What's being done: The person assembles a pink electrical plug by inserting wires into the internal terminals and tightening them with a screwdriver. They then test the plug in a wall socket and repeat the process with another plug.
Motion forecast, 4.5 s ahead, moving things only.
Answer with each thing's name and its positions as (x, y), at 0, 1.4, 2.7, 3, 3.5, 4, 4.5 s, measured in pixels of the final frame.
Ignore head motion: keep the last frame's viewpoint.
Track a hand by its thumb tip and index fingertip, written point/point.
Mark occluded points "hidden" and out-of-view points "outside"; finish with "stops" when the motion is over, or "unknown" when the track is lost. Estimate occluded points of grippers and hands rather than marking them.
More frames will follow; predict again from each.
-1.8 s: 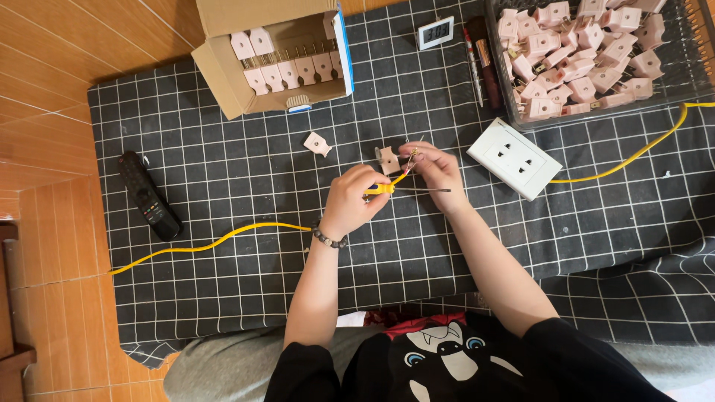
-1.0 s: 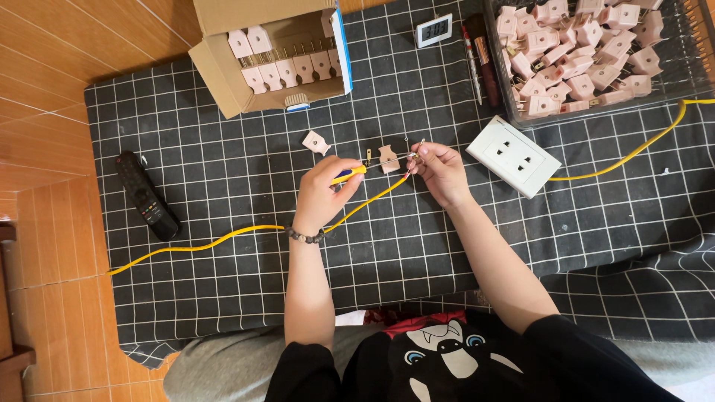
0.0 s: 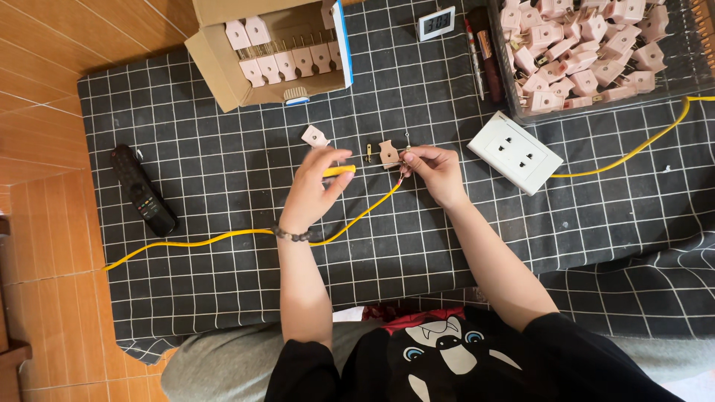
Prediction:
yellow and blue screwdriver: (355, 169) (355, 169) (393, 179) (397, 185) (410, 198) (334, 141) (345, 134)
brass plug pin: (404, 156) (405, 156) (400, 166) (402, 168) (413, 151) (416, 141) (403, 160)
left hand: (352, 172)/(350, 153) (353, 169)/(356, 162) (391, 180)/(388, 172) (394, 184)/(393, 179) (404, 199)/(406, 192) (336, 154)/(324, 136) (391, 171)/(404, 163)
right hand: (405, 154)/(401, 153) (406, 154)/(402, 153) (399, 163)/(396, 161) (403, 166)/(401, 166) (418, 147)/(412, 144) (423, 141)/(420, 129) (396, 172)/(397, 144)

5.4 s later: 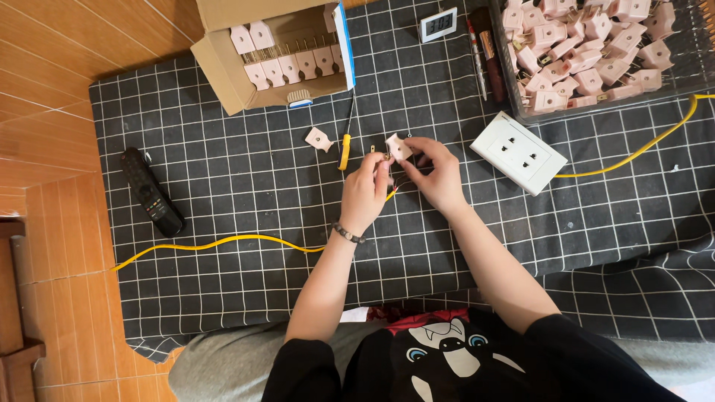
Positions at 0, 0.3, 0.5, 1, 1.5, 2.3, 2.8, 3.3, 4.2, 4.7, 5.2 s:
yellow and blue screwdriver: (347, 136) (347, 136) (347, 136) (347, 136) (347, 136) (347, 136) (347, 136) (350, 139) (353, 180) (368, 166) (379, 167)
pink plug housing half: (398, 147) (411, 142) (413, 152) (405, 154) (406, 157) (401, 173) (402, 172) (417, 152) stops
brass plug pin: (382, 156) (396, 166) (398, 170) (398, 171) (384, 162) (392, 168) (394, 166) (412, 143) stops
left hand: (386, 165)/(387, 163) (397, 170)/(398, 172) (396, 173)/(400, 176) (396, 173)/(398, 174) (379, 165)/(381, 162) (379, 168)/(388, 166) (373, 164)/(381, 160) (348, 163)/(341, 145) (336, 177)/(342, 167) (363, 170)/(358, 165) (378, 174)/(374, 166)
right hand: (402, 162)/(405, 142) (409, 157)/(421, 127) (411, 156)/(429, 145) (424, 153)/(415, 132) (402, 165)/(398, 152) (393, 178)/(385, 164) (394, 171)/(389, 162) (412, 148)/(409, 140) (416, 148)/(415, 139) stops

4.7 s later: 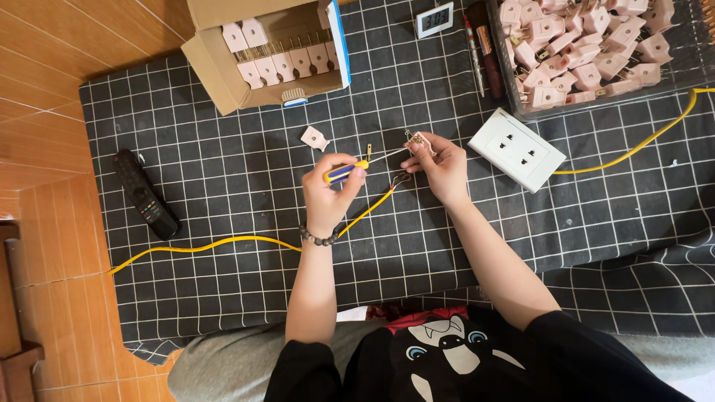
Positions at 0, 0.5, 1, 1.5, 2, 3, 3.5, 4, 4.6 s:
left hand: (361, 168)/(355, 163) (376, 171)/(372, 164) (376, 173)/(379, 171) (373, 170)/(372, 164) (375, 170)/(372, 157) (367, 162)/(363, 136) (360, 161)/(357, 140) (363, 162)/(357, 142) (370, 167)/(363, 141)

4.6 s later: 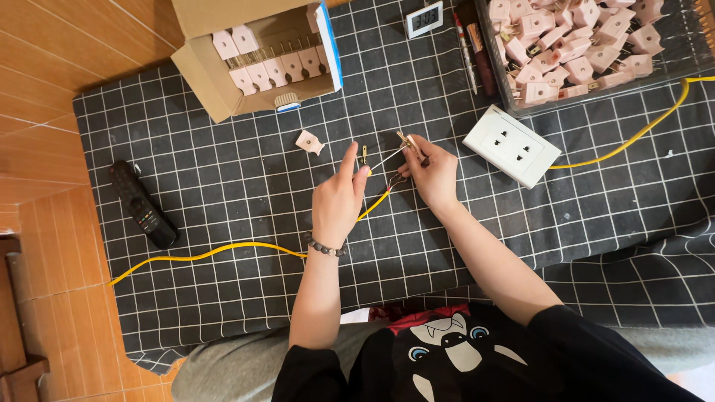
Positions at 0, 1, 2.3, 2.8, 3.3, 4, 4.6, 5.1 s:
yellow and blue screwdriver: (369, 170) (372, 184) (380, 182) (376, 171) (372, 177) (373, 177) (359, 167) (363, 172)
pink plug housing half: (413, 146) (423, 140) (405, 156) (405, 157) (395, 166) (397, 168) (414, 146) (408, 149)
brass plug pin: (403, 137) (419, 132) (400, 147) (398, 150) (386, 159) (387, 163) (407, 138) (400, 141)
brass plug pin: (364, 154) hidden (386, 167) (389, 167) (383, 170) (383, 171) (401, 144) (397, 147)
left hand: (365, 171)/(356, 146) (378, 166)/(370, 162) (383, 170)/(388, 167) (385, 171)/(385, 166) (370, 177)/(378, 171) (374, 176)/(376, 163) (353, 170)/(351, 167) (356, 170)/(354, 174)
right hand: (404, 148)/(406, 135) (420, 137)/(417, 132) (403, 154)/(391, 151) (398, 156)/(392, 152) (387, 181)/(378, 158) (386, 178)/(379, 158) (406, 150)/(404, 132) (403, 154)/(402, 136)

